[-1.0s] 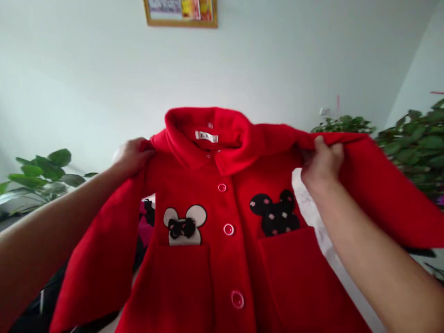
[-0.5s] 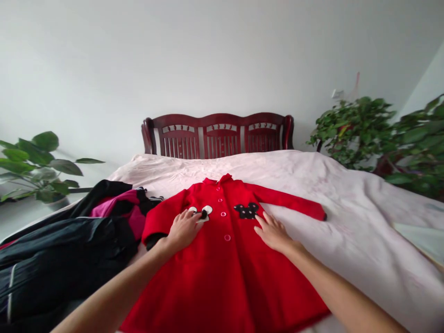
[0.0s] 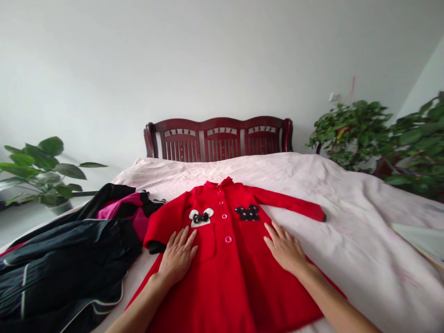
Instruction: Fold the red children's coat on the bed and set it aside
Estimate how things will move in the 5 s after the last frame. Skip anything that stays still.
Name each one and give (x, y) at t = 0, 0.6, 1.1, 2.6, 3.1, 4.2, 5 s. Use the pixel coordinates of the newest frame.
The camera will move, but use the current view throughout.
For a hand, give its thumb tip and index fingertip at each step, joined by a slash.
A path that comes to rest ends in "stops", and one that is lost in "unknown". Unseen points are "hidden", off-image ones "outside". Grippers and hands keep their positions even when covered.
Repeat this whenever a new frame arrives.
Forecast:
left hand: (194, 245)/(196, 231) (185, 273)/(188, 251) (184, 276)/(185, 253) unknown
right hand: (268, 237)/(267, 224) (278, 245)/(278, 230) (263, 242)/(263, 227) (230, 260)/(224, 243) (231, 260)/(224, 244) (238, 201)/(233, 198) (231, 189)/(229, 187)

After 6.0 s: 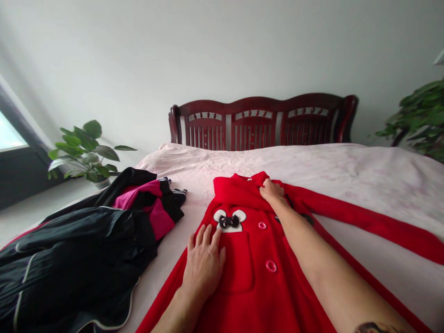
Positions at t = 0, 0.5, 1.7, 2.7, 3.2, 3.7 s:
red children's coat: (262, 257) (262, 258) (269, 260) (271, 275) (281, 316) (279, 332)
left hand: (221, 246)/(221, 228) (220, 245)/(220, 228) (221, 245)/(220, 228) (217, 248)/(215, 229) (174, 297)/(181, 286) outside/(145, 313)
right hand: (263, 186)/(265, 183) (256, 190)/(257, 189) (332, 178)/(334, 178) (352, 278)/(342, 253) outside/(392, 305) unknown

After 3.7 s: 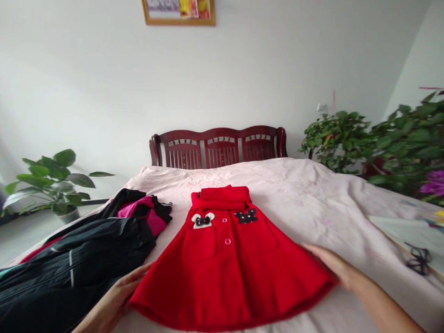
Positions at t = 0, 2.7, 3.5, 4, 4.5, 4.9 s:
red children's coat: (229, 254) (221, 231) (220, 219) (222, 234) stops
left hand: (150, 276)/(157, 265) (195, 211)/(191, 215) unknown

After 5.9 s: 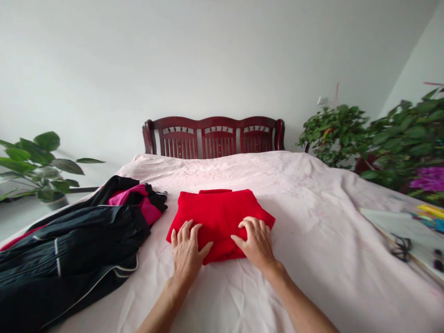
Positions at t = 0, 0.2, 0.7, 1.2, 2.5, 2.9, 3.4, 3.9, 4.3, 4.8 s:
left hand: (208, 240)/(203, 228) (205, 241)/(201, 223) (199, 241)/(193, 225) (194, 243)/(189, 228) (217, 246)/(214, 229) (217, 246)/(214, 229) (210, 244)/(213, 229) (210, 244)/(213, 228) (212, 250)/(214, 230) (209, 248)/(215, 228)
right hand: (234, 233)/(240, 225) (236, 233)/(241, 216) (243, 229)/(241, 218) (245, 229)/(241, 220) (231, 199)/(230, 202) (238, 197)/(237, 199) (279, 196)/(277, 201) (262, 221)/(260, 219) (256, 227)/(257, 231) (254, 213)/(252, 218)

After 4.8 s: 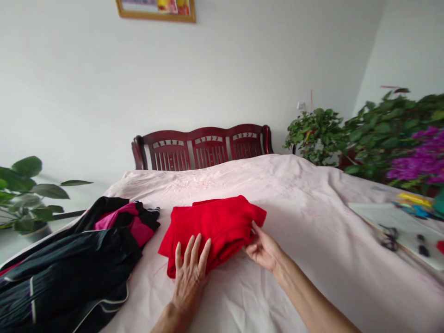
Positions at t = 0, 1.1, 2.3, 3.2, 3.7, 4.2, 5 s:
red children's coat: (212, 231) (199, 246) (203, 258) (203, 258) (199, 260) (203, 258) (202, 246)
right hand: (247, 221)/(246, 226) (249, 229)/(245, 228) (215, 220)/(215, 211) (215, 215)/(216, 221) (239, 224)/(236, 230) (260, 254)/(262, 250) (233, 234)/(231, 232)

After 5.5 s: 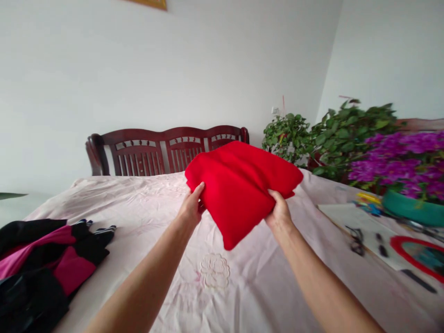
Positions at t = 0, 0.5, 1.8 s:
red children's coat: (241, 185) (270, 201) (267, 205)
left hand: (204, 184)/(204, 184) (196, 235)/(191, 229) outside
right hand: (266, 189)/(266, 183) (285, 204)/(289, 203) (261, 264)/(262, 255)

